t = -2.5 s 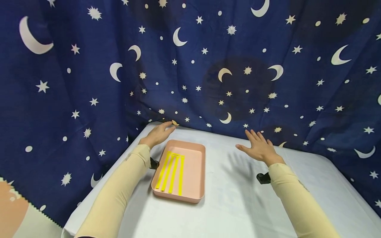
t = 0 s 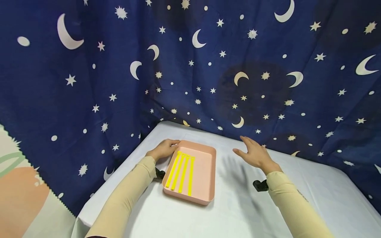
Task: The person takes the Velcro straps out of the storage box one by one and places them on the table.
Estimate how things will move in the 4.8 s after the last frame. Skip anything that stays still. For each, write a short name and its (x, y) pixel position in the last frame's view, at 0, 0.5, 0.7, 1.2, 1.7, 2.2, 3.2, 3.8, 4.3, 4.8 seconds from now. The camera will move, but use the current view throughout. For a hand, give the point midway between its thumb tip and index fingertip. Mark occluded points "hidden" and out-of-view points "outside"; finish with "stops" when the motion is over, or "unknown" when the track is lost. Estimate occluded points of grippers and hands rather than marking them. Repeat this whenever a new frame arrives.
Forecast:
right hand: (244, 143) (240, 143) (239, 143) (235, 144) (234, 146) (231, 145) (227, 148) (225, 150) (222, 153) (217, 156)

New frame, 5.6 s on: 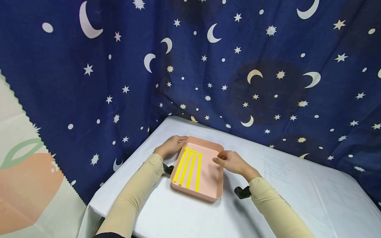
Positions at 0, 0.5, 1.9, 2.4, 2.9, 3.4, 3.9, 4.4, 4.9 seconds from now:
right hand: (221, 160) (219, 163) (215, 172) (212, 175) (208, 178) (206, 178) (206, 177) (208, 177) (208, 175)

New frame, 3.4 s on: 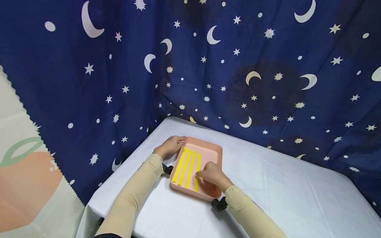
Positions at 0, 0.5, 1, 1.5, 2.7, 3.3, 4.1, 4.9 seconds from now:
yellow Velcro strap: (198, 172) (198, 172) (199, 172) (200, 171) (200, 170) (200, 168) (203, 164) (210, 161)
right hand: (205, 178) (205, 177) (207, 177) (207, 175) (206, 176) (206, 173) (210, 169) (216, 166)

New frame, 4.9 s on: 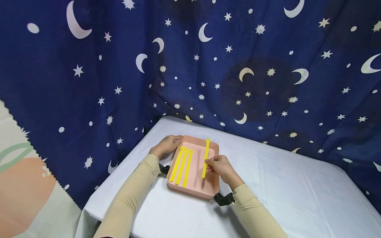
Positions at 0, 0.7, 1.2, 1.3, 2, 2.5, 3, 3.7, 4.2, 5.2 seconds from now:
yellow Velcro strap: (206, 159) (211, 158) (213, 159) (214, 159) (216, 159) (217, 160) (221, 161) (223, 164) (224, 165) (223, 168)
right hand: (212, 163) (217, 163) (219, 164) (219, 163) (221, 164) (223, 165) (226, 166) (228, 169) (229, 171) (229, 175)

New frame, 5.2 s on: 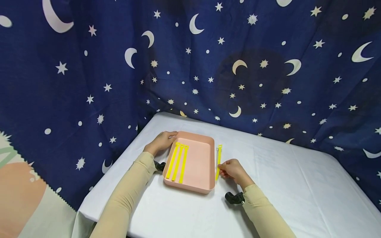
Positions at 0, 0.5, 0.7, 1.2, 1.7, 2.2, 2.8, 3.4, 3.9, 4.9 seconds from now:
right hand: (225, 169) (224, 170) (224, 170) (225, 170) (225, 171) (225, 171) (225, 170) (225, 167) (222, 161) (215, 157)

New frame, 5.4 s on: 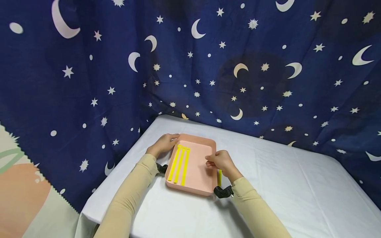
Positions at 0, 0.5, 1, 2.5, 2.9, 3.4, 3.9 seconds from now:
right hand: (212, 159) (209, 159) (205, 162) (194, 173) (191, 174) (190, 175) (196, 175)

